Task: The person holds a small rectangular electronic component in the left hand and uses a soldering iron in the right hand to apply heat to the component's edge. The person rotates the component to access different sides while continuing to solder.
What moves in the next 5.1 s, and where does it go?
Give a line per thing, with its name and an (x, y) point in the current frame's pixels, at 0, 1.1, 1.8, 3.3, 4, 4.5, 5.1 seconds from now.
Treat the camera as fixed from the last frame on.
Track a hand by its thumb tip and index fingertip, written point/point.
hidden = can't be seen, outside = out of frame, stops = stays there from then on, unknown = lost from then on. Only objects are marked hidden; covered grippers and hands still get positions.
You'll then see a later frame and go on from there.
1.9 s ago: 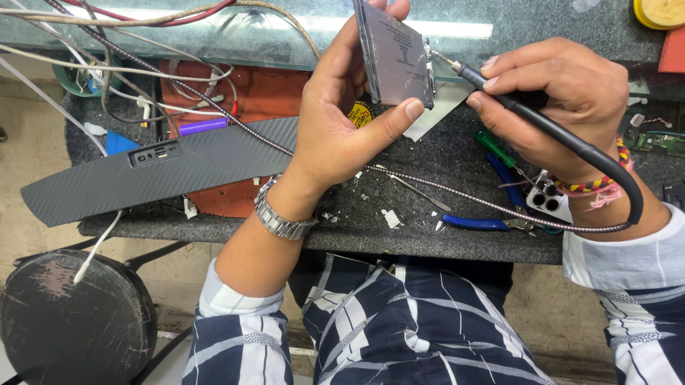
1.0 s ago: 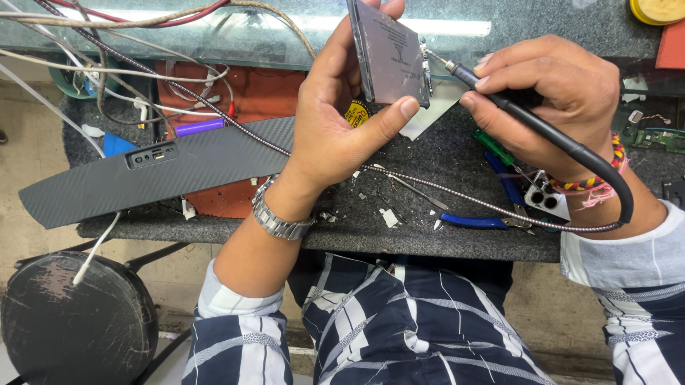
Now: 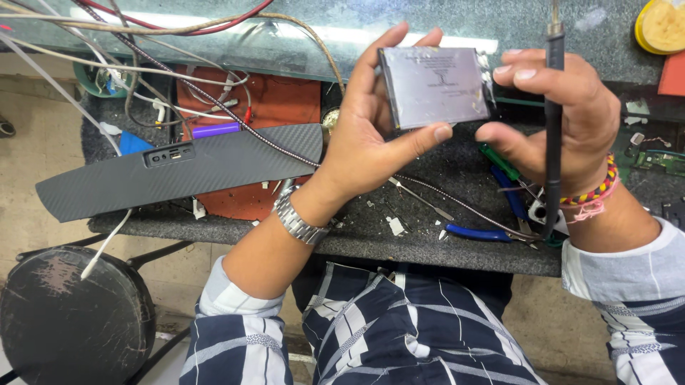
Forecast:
flat rectangular phone battery: (435, 87) (461, 87) (466, 104) (428, 91) (444, 111) (434, 107) (434, 109)
black soldering iron: (553, 115) (599, 121) (596, 129) (578, 142) (569, 155) (557, 157) (558, 143)
left hand: (444, 134)/(400, 38) (434, 92)/(443, 88) (433, 124)/(444, 110) (397, 87)/(410, 63) (418, 124)/(426, 99) (412, 131)/(411, 106) (414, 125)/(410, 104)
right hand: (478, 135)/(522, 80) (535, 103)/(569, 79) (537, 110)/(583, 90) (492, 143)/(558, 121) (496, 131)/(542, 147) (494, 115)/(542, 116) (491, 122)/(534, 122)

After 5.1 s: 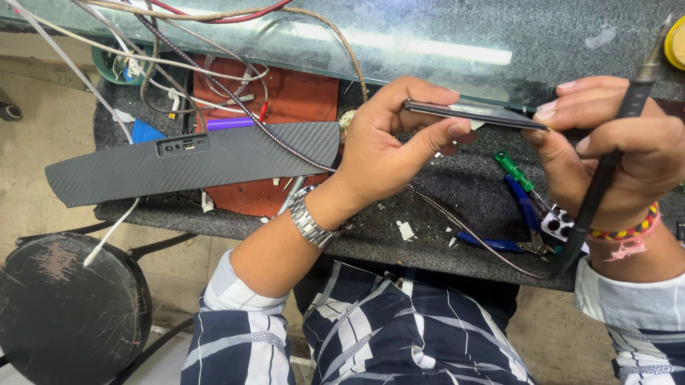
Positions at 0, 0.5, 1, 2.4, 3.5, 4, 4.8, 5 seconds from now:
flat rectangular phone battery: (474, 114) (460, 110) (476, 101) (491, 105) (486, 95) (501, 122) (507, 118) (509, 115)
black soldering iron: (611, 158) (579, 143) (612, 131) (632, 137) (614, 124) (639, 130) (647, 127) (635, 144)
left hand: (452, 130)/(449, 108) (434, 137)/(437, 123) (448, 122)/(451, 102) (457, 111)/(465, 103) (457, 96)/(461, 113) (482, 139)/(461, 149) (490, 139)/(480, 140) (490, 135)/(484, 138)
right hand: (534, 131)/(586, 133) (509, 120)/(562, 115) (540, 113)/(590, 102) (558, 125)/(609, 113) (554, 103)/(602, 90) (576, 111)/(626, 99) (579, 107)/(638, 102) (561, 114)/(624, 113)

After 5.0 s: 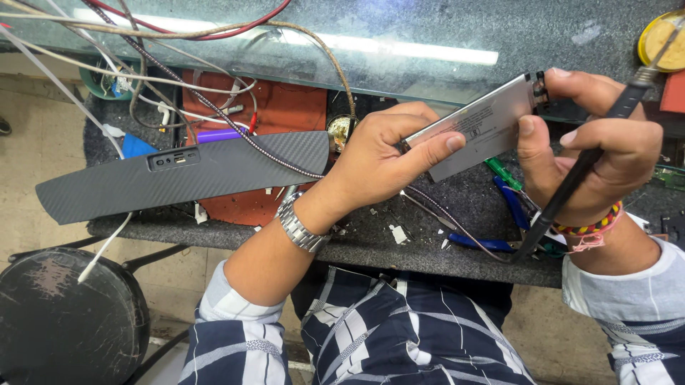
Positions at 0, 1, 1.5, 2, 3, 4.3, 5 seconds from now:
flat rectangular phone battery: (475, 126) (440, 105) (424, 95) (431, 74) (426, 91) (423, 101) (420, 96)
black soldering iron: (594, 152) (551, 124) (512, 128) (522, 141) (511, 159) (544, 160) (532, 163)
left hand: (456, 147)/(454, 148) (425, 101)/(431, 127) (405, 86)/(419, 113) (451, 143)/(420, 68) (447, 153)/(406, 51) (450, 148)/(413, 59) (448, 143)/(410, 51)
right hand: (526, 123)/(582, 123) (491, 101)/(532, 93) (459, 111)/(490, 102) (464, 127)/(501, 120) (461, 142)/(490, 140) (496, 126)/(515, 109) (478, 132)/(499, 121)

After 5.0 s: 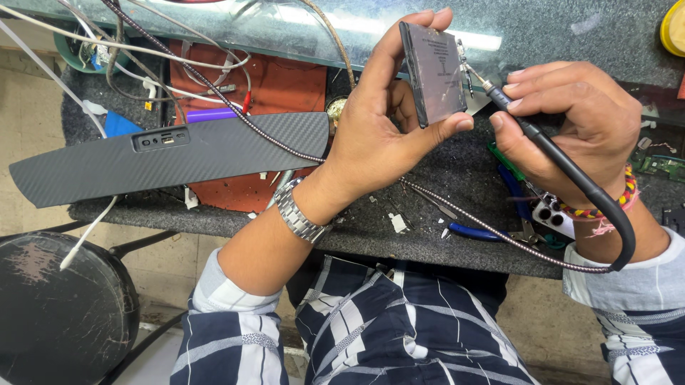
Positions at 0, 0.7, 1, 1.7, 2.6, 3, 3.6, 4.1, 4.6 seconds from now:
flat rectangular phone battery: (433, 73) (435, 73) (434, 74) (431, 70) (434, 64) (434, 56) (421, 50) (419, 47) (409, 38)
black soldering iron: (553, 151) (556, 154) (553, 153) (552, 152) (559, 151) (560, 148) (555, 134) (552, 131) (546, 126)
left hand: (462, 127)/(425, 21) (464, 128)/(426, 20) (463, 127)/(427, 21) (461, 125)/(421, 11) (461, 118)/(414, 12) (465, 112)/(411, 5) (457, 106)/outside (449, 97)/outside (442, 90)/outside
right hand: (495, 115)/(520, 104) (500, 115)/(525, 104) (499, 116)/(522, 106) (498, 116)/(521, 105) (502, 114)/(525, 104) (505, 112)/(528, 101) (500, 103)/(523, 92) (498, 102)/(523, 91) (494, 97)/(520, 89)

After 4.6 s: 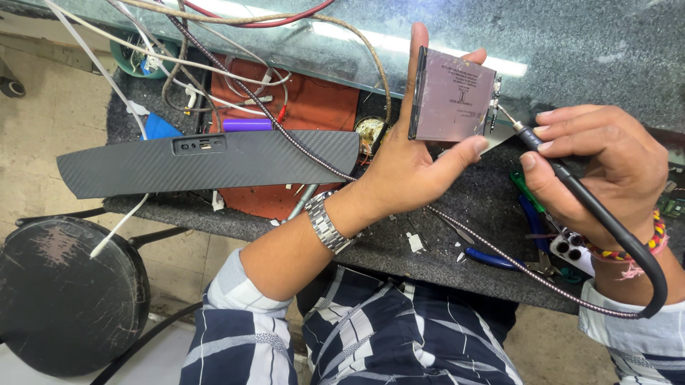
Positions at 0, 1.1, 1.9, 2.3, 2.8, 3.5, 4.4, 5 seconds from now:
left hand: (478, 144)/(406, 35) (468, 138)/(421, 41) (464, 142)/(421, 46) (462, 141)/(421, 46) (463, 139)/(415, 41) (485, 152)/(445, 49) (484, 152)/(433, 40) (485, 151)/(431, 40)

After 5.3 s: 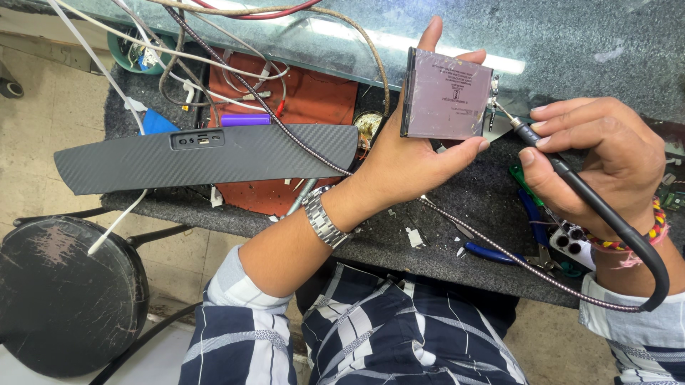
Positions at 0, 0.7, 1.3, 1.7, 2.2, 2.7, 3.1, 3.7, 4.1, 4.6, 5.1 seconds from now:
black soldering iron: (573, 180) (573, 181) (573, 191) (567, 188) stops
left hand: (482, 145)/(427, 34) (482, 146)/(426, 34) (484, 155)/(418, 42) (478, 150)/(411, 38) (478, 149)/(421, 42) (478, 151)/(452, 62) (477, 154)/(453, 57) (473, 153)/(444, 54) (475, 147)/(454, 55) (483, 151)/(446, 40) (482, 149)/(440, 44)
right hand: (524, 148)/(550, 140) (524, 148)/(550, 142) (525, 159)/(551, 153) (520, 158)/(546, 152) (522, 162)/(545, 154) (521, 163)/(541, 153) (521, 162)/(542, 150) (517, 165)/(538, 152) (518, 156)/(542, 148) stops

